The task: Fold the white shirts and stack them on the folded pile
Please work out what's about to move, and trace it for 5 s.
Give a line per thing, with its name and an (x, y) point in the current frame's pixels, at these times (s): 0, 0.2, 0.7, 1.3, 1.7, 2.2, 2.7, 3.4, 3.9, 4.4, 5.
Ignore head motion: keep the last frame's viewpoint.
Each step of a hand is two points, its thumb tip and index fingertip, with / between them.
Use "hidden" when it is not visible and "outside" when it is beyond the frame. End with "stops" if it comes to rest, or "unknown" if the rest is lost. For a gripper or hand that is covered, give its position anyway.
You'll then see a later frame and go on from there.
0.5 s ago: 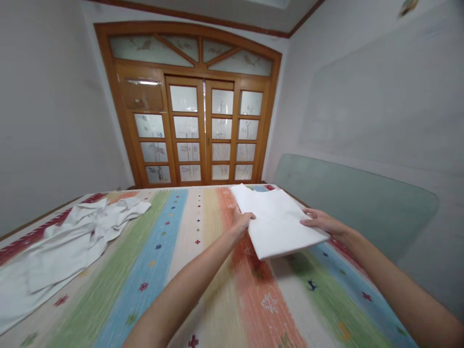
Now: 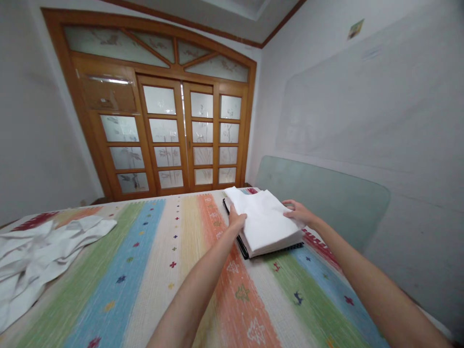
folded white shirt: (263, 218) (264, 218) (262, 220) (260, 232) stops
white long-sleeved button-up shirt: (40, 255) (40, 255) (40, 255) (40, 255) (40, 255) (40, 255) outside (4, 320) (62, 318) (72, 319) (82, 307)
left hand: (247, 216)/(237, 204) (246, 217)/(238, 206) (238, 216)/(230, 209) (265, 250)/(251, 225) (253, 246)/(243, 228) (152, 241)/(145, 232) outside (56, 278)/(58, 271) (157, 287)/(166, 284) (110, 276)/(106, 256) (69, 280)/(74, 288)
right hand: (283, 215)/(280, 204) (282, 218)/(281, 207) (284, 223)/(284, 219) (270, 219)/(269, 212) (269, 223)/(271, 216) (226, 230)/(220, 225) (192, 261)/(192, 249) (192, 261)/(193, 249) (170, 261)/(167, 273) (152, 285)/(156, 270) (209, 222)/(208, 225)

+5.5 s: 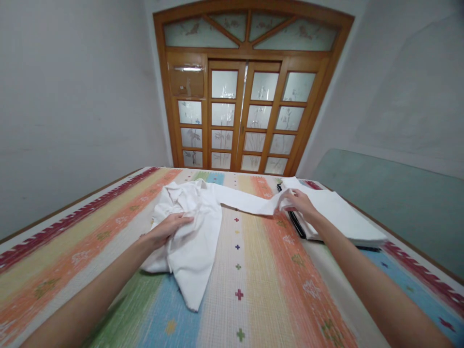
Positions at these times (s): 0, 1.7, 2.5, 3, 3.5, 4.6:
white long-sleeved button-up shirt: (191, 228) (203, 238) (199, 241) (200, 241) (202, 238) (209, 240)
left hand: (195, 219)/(196, 221) (192, 216)/(191, 211) (173, 216)/(175, 201) (169, 213)/(169, 207) (139, 197)/(144, 194) (189, 210)/(189, 198)
right hand: (284, 195)/(283, 191) (320, 210)/(319, 212) (242, 216)/(239, 212) (251, 213)/(253, 216) (267, 211)/(271, 215) (250, 200)/(246, 195)

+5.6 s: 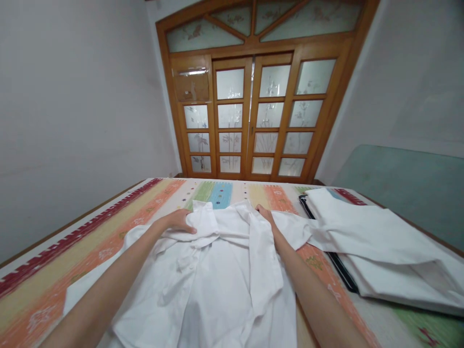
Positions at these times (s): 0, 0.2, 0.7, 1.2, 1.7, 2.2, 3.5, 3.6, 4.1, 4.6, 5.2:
white long-sleeved button-up shirt: (214, 276) (216, 275) (220, 269) (220, 274) (217, 273) (220, 269) (216, 278) (215, 279) (218, 290) (218, 295) (226, 314)
left hand: (197, 230)/(192, 223) (200, 205)/(192, 219) (204, 204)/(204, 197) (207, 204)/(209, 207) (206, 212)/(211, 207) (207, 201)/(209, 200) (158, 273)/(167, 263) (151, 295)/(164, 275) outside/(194, 324) (143, 285)/(148, 268) (76, 243)/(65, 238)
right hand: (254, 215)/(256, 215) (258, 216)/(263, 216) (262, 209)/(265, 213) (262, 211)/(259, 205) (259, 213)/(255, 206) (260, 211)/(256, 209) (269, 213)/(267, 212) (270, 222)/(268, 219) outside outside outside

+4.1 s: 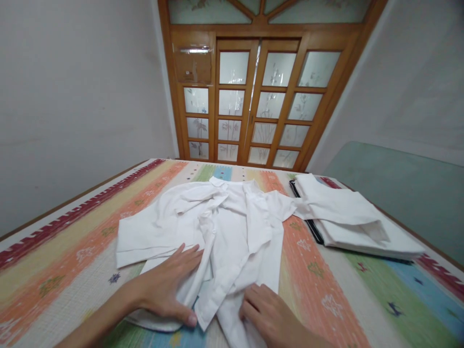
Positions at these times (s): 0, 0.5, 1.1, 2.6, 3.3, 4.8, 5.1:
white long-sleeved button-up shirt: (221, 240) (221, 245) (228, 253) (232, 244) (233, 245) (235, 243) (235, 242)
left hand: (190, 323)/(206, 256) (163, 235)/(163, 226) (104, 202)/(93, 198) (214, 206)/(210, 195) (208, 203)/(198, 195) (227, 207)/(224, 208) (231, 203)/(226, 204)
right hand: (239, 336)/(246, 324) (291, 302)/(294, 307) outside (287, 253)/(280, 235) (273, 271)/(265, 268) outside/(228, 337) (217, 338)/(228, 336)

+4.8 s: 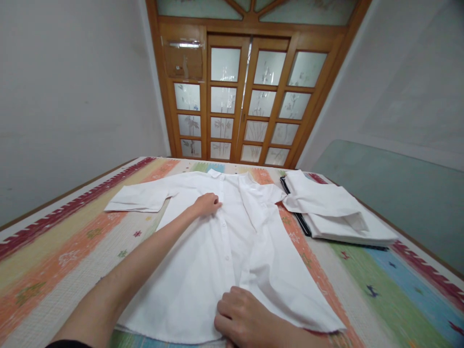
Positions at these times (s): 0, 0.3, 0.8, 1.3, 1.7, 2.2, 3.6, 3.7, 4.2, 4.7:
left hand: (219, 204)/(216, 206) (223, 200)/(218, 201) (222, 202)/(221, 203) (220, 209)/(222, 206) (219, 213)/(221, 206) (220, 215)/(221, 206) (222, 216)/(227, 208) (222, 215)/(226, 208) (225, 217)/(228, 208) (226, 211)/(224, 203)
right hand: outside/(222, 330) (211, 332)/(221, 329) (214, 346)/(223, 344) (261, 238)/(260, 241) (263, 210)/(264, 209) (241, 204)/(240, 203) (254, 194)/(258, 189) (255, 193)/(258, 188) (249, 184)/(247, 179) (229, 183)/(224, 177)

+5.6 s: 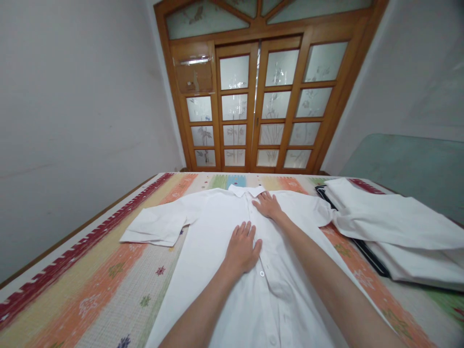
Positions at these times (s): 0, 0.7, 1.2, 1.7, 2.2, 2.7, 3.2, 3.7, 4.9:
white long-sleeved button-up shirt: (261, 262) (261, 262) (261, 262) (261, 262) (261, 262) (261, 262) (260, 273) (261, 277) (265, 289)
left hand: (260, 240)/(255, 227) (264, 245)/(255, 226) (260, 240)/(253, 224) (255, 239)/(249, 224) (248, 242)/(248, 228) (218, 231)/(208, 219) (216, 231)/(205, 221) (212, 229)/(204, 226) (207, 229)/(193, 226)
right hand: (253, 201)/(256, 194) (254, 199)/(258, 193) (262, 210)/(263, 202) (275, 244)/(269, 228) (321, 338)/(294, 298) outside outside outside (268, 240)/(270, 247)

